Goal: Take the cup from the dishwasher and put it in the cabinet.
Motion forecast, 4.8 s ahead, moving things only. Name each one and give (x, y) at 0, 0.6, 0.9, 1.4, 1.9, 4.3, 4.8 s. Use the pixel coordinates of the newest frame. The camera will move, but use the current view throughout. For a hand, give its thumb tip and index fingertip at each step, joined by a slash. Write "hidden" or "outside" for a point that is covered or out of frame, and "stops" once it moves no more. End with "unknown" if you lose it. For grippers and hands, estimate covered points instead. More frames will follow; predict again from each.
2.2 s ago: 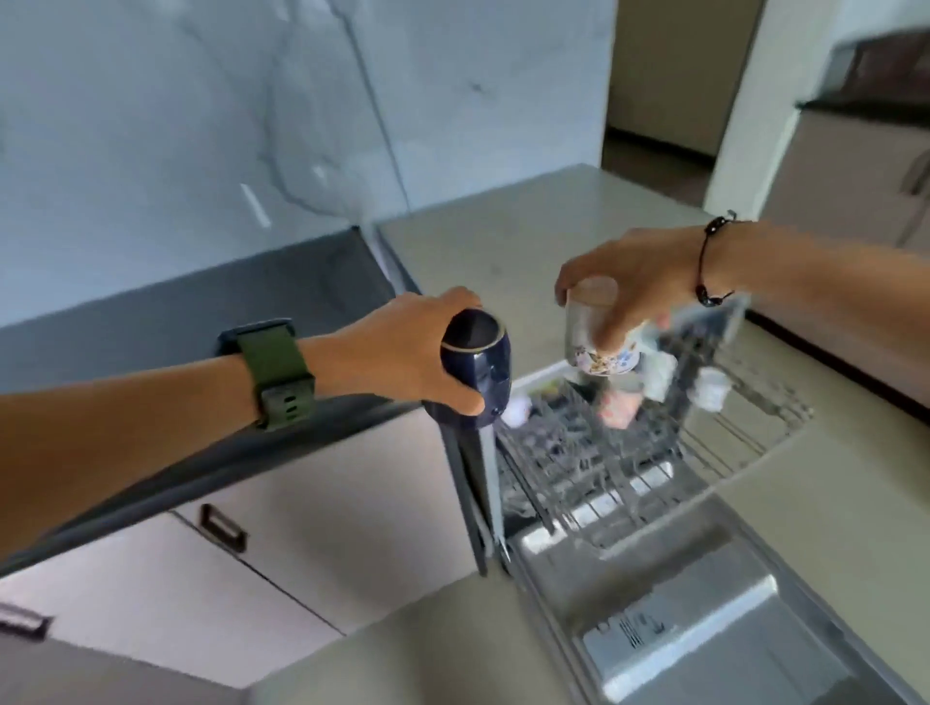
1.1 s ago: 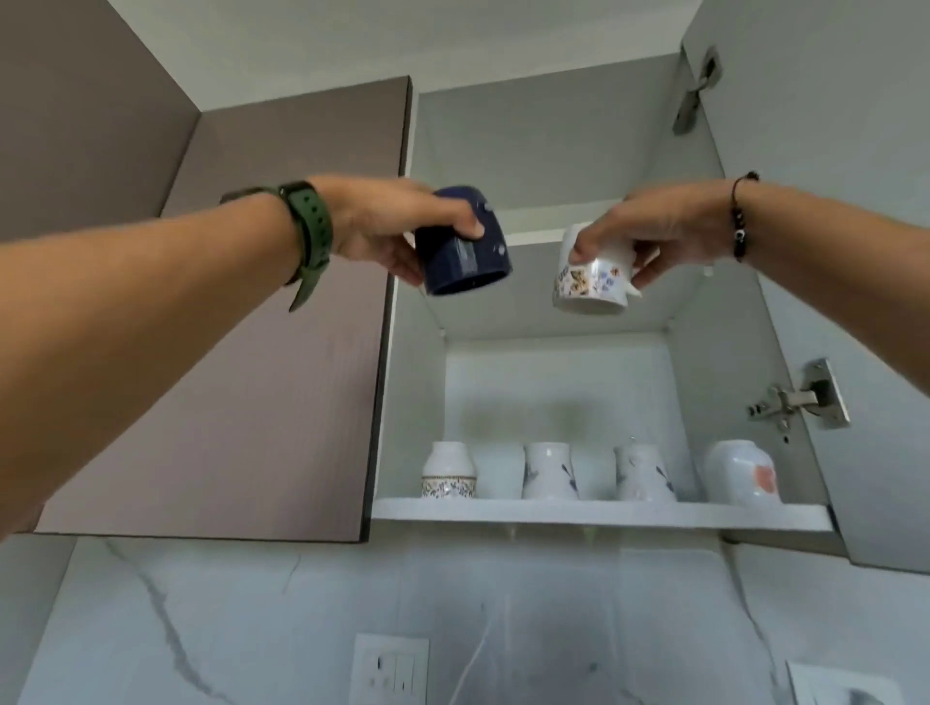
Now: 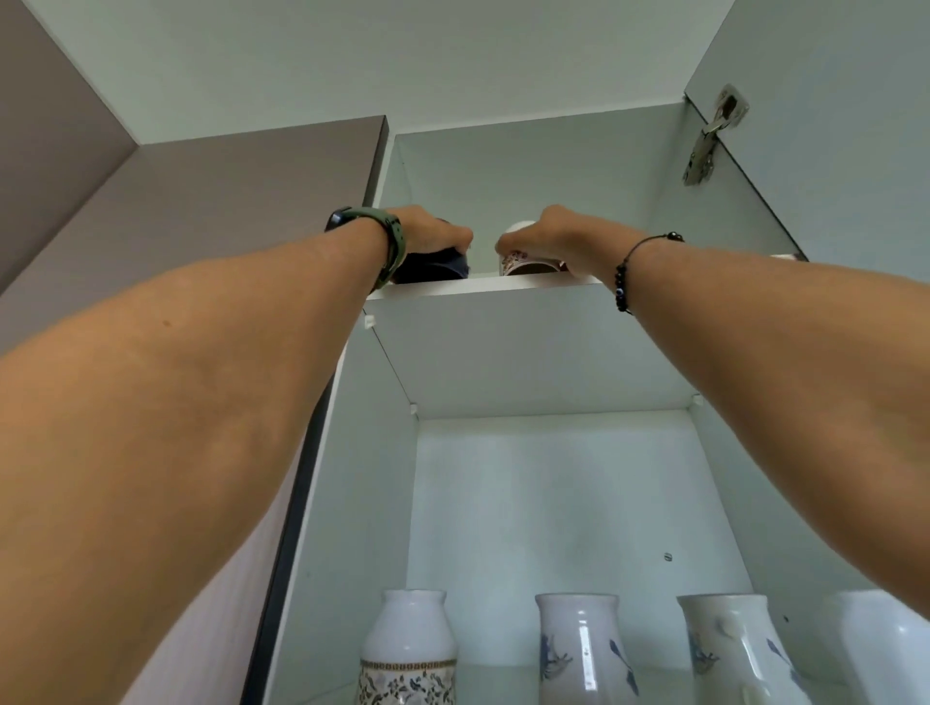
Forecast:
cup with red flower pattern: hidden hidden hidden (457, 292) (610, 341) hidden hidden
left hand: (475, 248)/(441, 255) (467, 265)/(440, 287) (465, 265)/(442, 279) (414, 244)/(428, 259) (475, 329)/(502, 299) unknown
right hand: (498, 245)/(528, 244) (520, 272)/(537, 277) (517, 269)/(540, 275) (521, 236)/(562, 221) (639, 318)/(639, 330) unknown

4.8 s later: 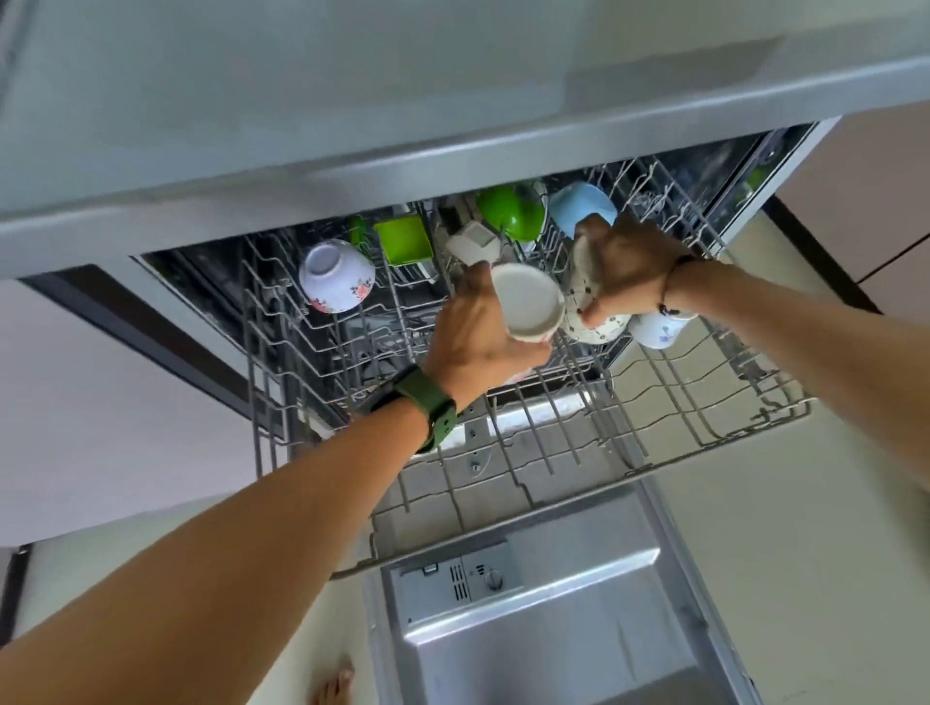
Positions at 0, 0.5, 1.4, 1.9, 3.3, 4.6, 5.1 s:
cream cup with black diamond pattern: (593, 295) (320, 373) hidden hidden hidden hidden hidden
left hand: (544, 350)/(495, 269) (135, 559)/(33, 389) unknown
right hand: (578, 323)/(572, 250) (294, 498)/(197, 222) unknown

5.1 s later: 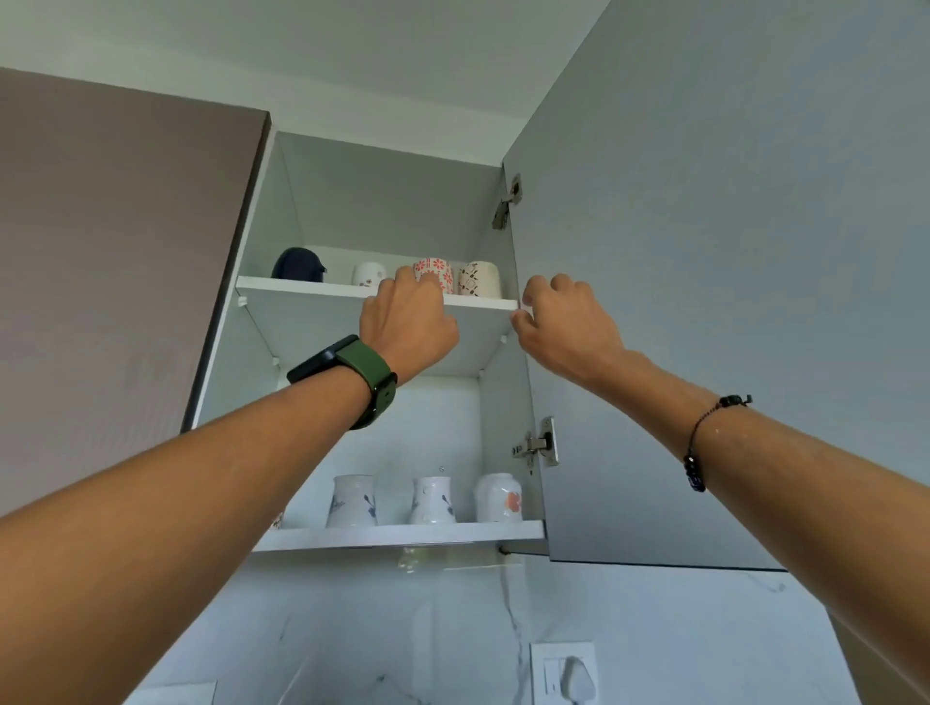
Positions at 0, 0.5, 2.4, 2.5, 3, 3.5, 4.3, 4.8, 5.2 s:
cabinet door with a paper drawing: (712, 291) (712, 291) (410, 332) (407, 339) (387, 344) (350, 354) (100, 312) stops
plain taupe cabinet door: (109, 276) (109, 276) (109, 276) (109, 276) (109, 276) (109, 276) (109, 276) (109, 276) (99, 355)
left hand: (436, 311)/(429, 289) (732, 214)/(698, 190) (145, 429)/(131, 364) (155, 434)/(142, 370) (152, 473)/(171, 415) (157, 475)/(175, 417) outside/(27, 489) outside outside
right hand: (516, 299)/(527, 288) (909, 195)/(916, 162) (43, 525)/(153, 442) (61, 524)/(167, 455) (111, 559)/(183, 507) (148, 573)/(173, 502) (42, 600)/(122, 545) outside outside

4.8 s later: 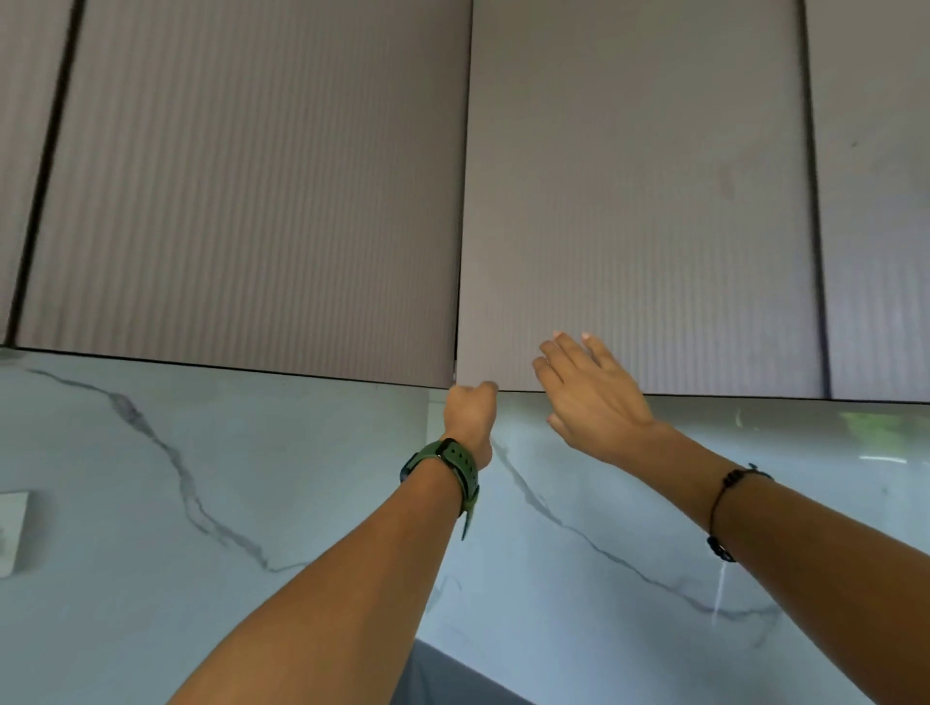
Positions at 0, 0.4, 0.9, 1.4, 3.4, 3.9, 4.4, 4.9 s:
plain taupe cabinet door: (639, 196) (637, 196) (612, 198) (543, 168) hidden hidden hidden hidden
left hand: (495, 390)/(497, 393) (488, 370)/(499, 370) (466, 377)/(466, 369) (399, 343)/(395, 338) unknown
right hand: (573, 437)/(564, 378) (527, 386)/(489, 336) (513, 374)/(482, 329) (448, 331)/(420, 293) unknown

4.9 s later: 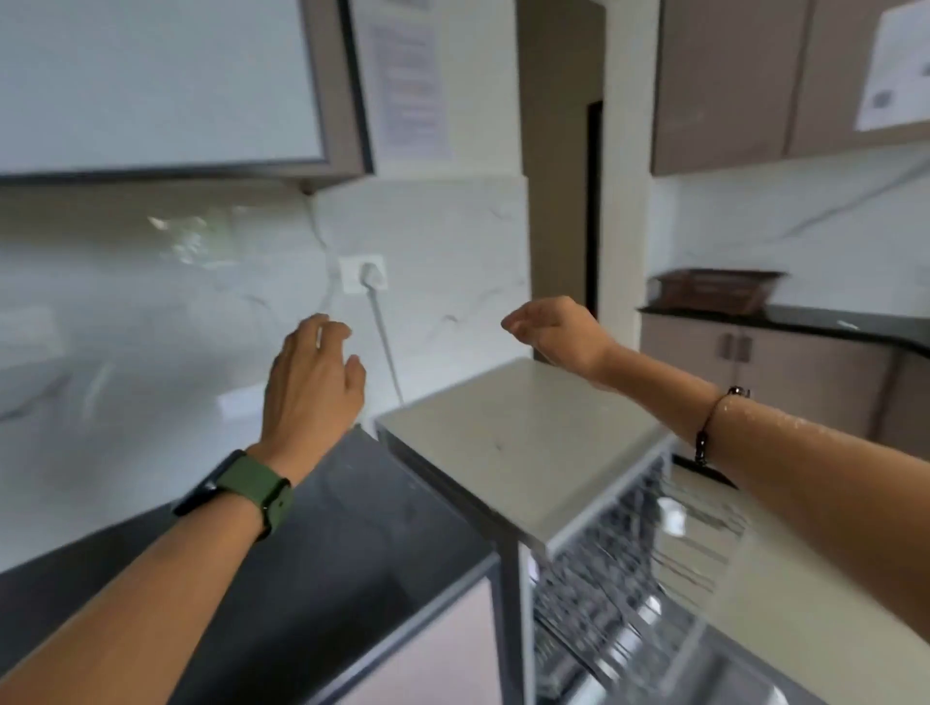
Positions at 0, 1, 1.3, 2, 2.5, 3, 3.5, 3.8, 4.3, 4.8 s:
white bowl with pink flowers: hidden (518, 565) (518, 565) (518, 565) (523, 554) (561, 557) (705, 570) (860, 656) hidden hidden
white mug with blue flowers: (671, 516) (671, 516) (671, 516) (671, 516) (668, 523) (670, 521) (761, 532) (872, 556) outside outside
left hand: (351, 362)/(343, 335) (734, 601)/(717, 573) (720, 593)/(703, 574) (556, 573)/(539, 552) (549, 571)/(511, 537) (582, 569)/(546, 534) (731, 608)/(681, 536) outside/(797, 578) unknown
right hand: (523, 333)/(508, 334) (847, 535)/(825, 531) (782, 507)/(761, 499) (679, 540)/(639, 515) (674, 526)/(648, 526) (675, 529)/(650, 531) (761, 537)/(725, 547) (860, 558)/(816, 568) (905, 615)/(885, 615) outside

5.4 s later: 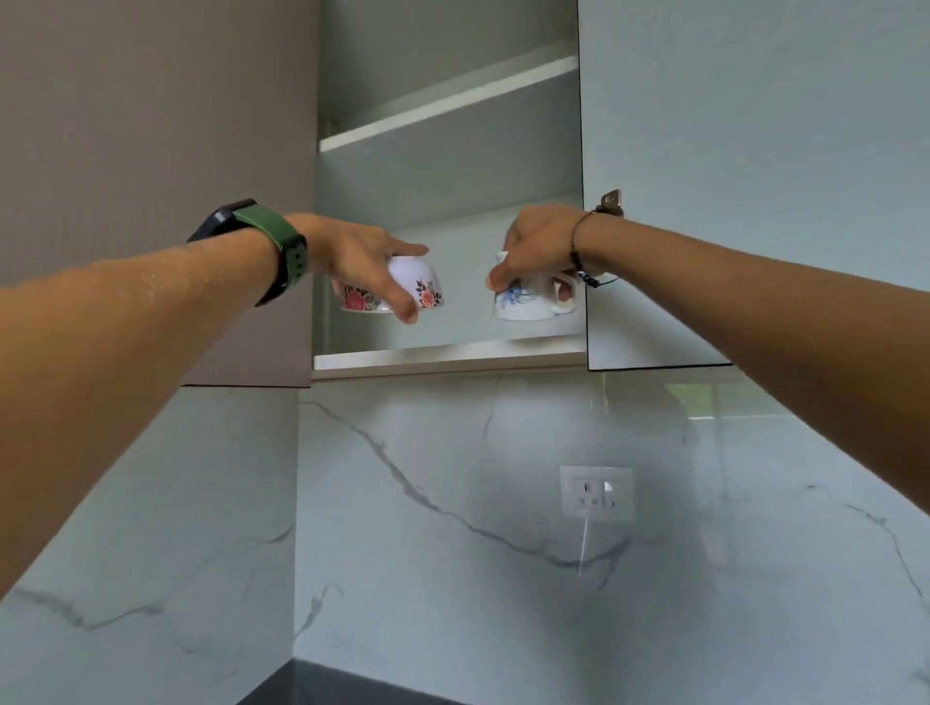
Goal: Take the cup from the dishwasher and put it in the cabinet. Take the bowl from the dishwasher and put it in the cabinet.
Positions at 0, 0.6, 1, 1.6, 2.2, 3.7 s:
white bowl with pink flowers: (395, 286) (462, 313) (457, 331) (460, 335) (460, 335) hidden
white mug with blue flowers: (527, 289) (548, 318) (555, 321) (557, 318) (557, 318) hidden
left hand: (420, 313)/(430, 248) (481, 330)/(483, 294) (477, 346)/(487, 333) (483, 312)/(486, 269) (767, 612)/(765, 498) unknown
right hand: (489, 287)/(517, 283) (533, 319)/(551, 312) (519, 309)/(544, 298) (518, 282)/(531, 281) outside unknown

